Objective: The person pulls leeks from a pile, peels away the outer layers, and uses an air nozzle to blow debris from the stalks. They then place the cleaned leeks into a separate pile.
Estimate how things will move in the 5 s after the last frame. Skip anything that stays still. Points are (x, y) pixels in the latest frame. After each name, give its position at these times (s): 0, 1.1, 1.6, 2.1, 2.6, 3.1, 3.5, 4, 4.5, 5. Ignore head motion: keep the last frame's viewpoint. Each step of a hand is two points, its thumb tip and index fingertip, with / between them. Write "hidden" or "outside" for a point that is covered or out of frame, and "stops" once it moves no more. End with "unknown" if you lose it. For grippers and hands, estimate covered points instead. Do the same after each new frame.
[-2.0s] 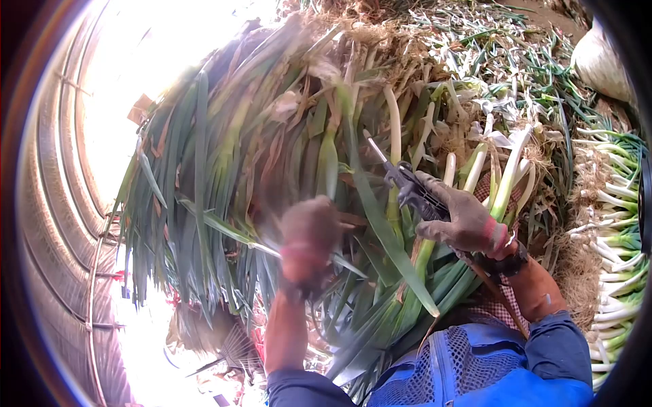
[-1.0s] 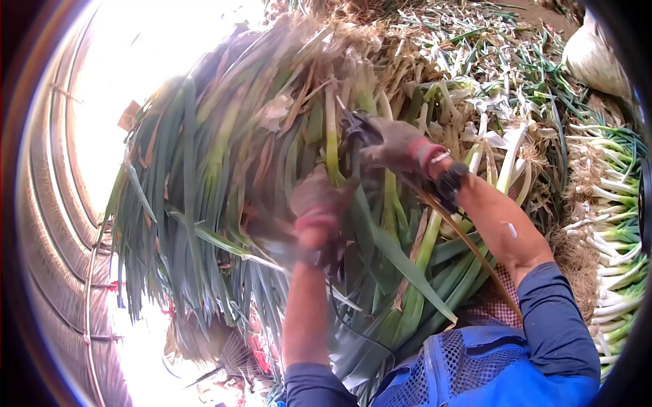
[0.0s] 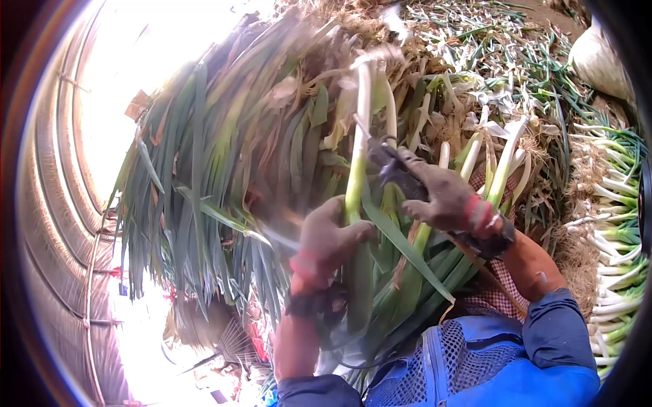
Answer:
black air nozzle gun: (397, 171) (399, 184) (396, 185) (396, 188) (376, 95) (408, 188) (412, 196) (392, 121) (377, 120) (476, 72)
leek with broad green leaves: (354, 203) (419, 231) stops
leek with slim pale stalk: hidden (338, 123) (344, 148) (351, 154) (353, 153) (354, 152) (353, 164) (351, 165) (354, 181) (369, 191)
left hand: (369, 221)/(362, 205) (305, 148)/(287, 143) (350, 212)/(339, 216) (358, 187)/(341, 171) (357, 173)/(341, 155) (361, 179)/(351, 163) (359, 182)/(341, 166) (355, 189)/(340, 174) (353, 210)/(338, 190) (367, 213)/(355, 194)
right hand: (405, 205)/(400, 147) (409, 217)/(405, 162) (407, 218)/(401, 166) (403, 212)/(401, 163) (381, 114)/(385, 94) (416, 215)/(410, 164) (416, 235)/(415, 182) (394, 145)/(397, 110) (382, 140)/(382, 106) (478, 88)/(472, 73)

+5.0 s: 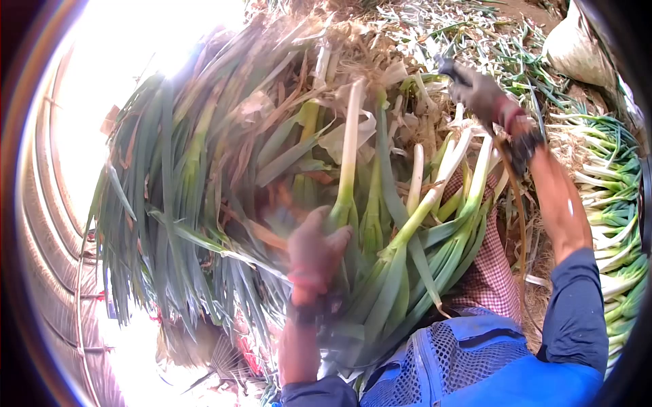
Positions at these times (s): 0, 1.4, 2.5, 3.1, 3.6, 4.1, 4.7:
black air nozzle gun: (450, 71) (384, 177) (357, 198) (341, 111) (345, 91) (400, 193) (417, 194)
leek with slim pale stalk: (344, 201) (388, 199) stops
leek with thick white stalk: hidden (308, 132) (308, 132) (305, 144) (315, 156) (345, 178) (352, 182)
left hand: (344, 227)/(330, 207) (289, 163)/(276, 157) (314, 203)/(308, 206) (311, 148)/(297, 143) (325, 168)/(304, 166) (346, 207)/(327, 206) (356, 200)/(337, 200)
right hand: (453, 88)/(447, 73) (397, 206)/(394, 157) (371, 217)/(364, 170) (343, 129)/(347, 98) (351, 106)/(352, 77) (410, 227)/(400, 172) (424, 237)/(414, 176)

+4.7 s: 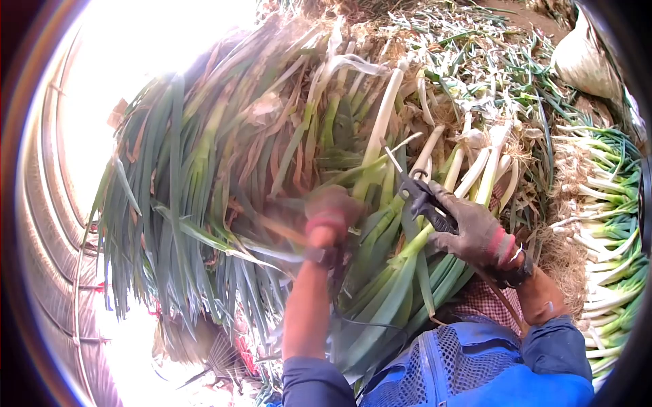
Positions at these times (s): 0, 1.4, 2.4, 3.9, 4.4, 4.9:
black air nozzle gun: (427, 202) (364, 87) (376, 76) (381, 69) (438, 56) (493, 127)
leek with thick white stalk: (361, 187) (385, 197) stops
thin leek: hidden (329, 119) (339, 136) (358, 172) (362, 172) (369, 173)
left hand: (365, 206)/(346, 205) (337, 133)/(319, 122) (343, 148)/(330, 140) (358, 193)/(346, 176) (361, 188)/(350, 173) (361, 183)/(347, 164)
right hand: (432, 245)/(425, 185) (367, 103)/(372, 85) (377, 92)/(382, 69) (384, 82)/(384, 71) (451, 71)/(450, 45) (495, 142)/(503, 114)

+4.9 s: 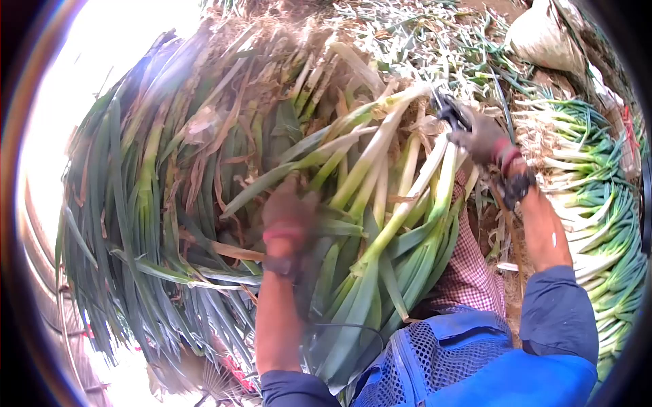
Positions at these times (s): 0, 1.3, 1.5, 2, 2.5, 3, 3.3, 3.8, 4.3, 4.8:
leek with thick white stalk: (341, 198) (352, 184) (353, 178) (354, 181) (369, 212) (363, 154) (268, 157) (277, 184) (336, 188) (381, 179)
thin leek: (320, 179) (344, 152) (349, 157) (343, 166) (332, 159) (350, 116) (299, 185) (320, 195) (363, 196) (397, 186)
peeled outer leek leaves: hidden hidden hidden hidden hidden (444, 99) (417, 73) (459, 105) (534, 125) (523, 77)
left hand: (313, 191)/(296, 172) (369, 168)/(337, 143) (370, 178)/(341, 144) (364, 187)/(358, 152) (344, 153)/(345, 169) (395, 165)/(362, 118) (328, 172)/(316, 145) (350, 216)/(330, 185) (372, 222)/(365, 186) (406, 203)/(391, 175)
right hand: (455, 130)/(461, 99) (375, 134)/(387, 145) (375, 126)/(375, 135) (386, 118)/(380, 126) (424, 111)/(402, 103) (377, 119)/(364, 96) (419, 120)/(409, 64) outside (548, 95)/(553, 104) (523, 28)/(521, 5)

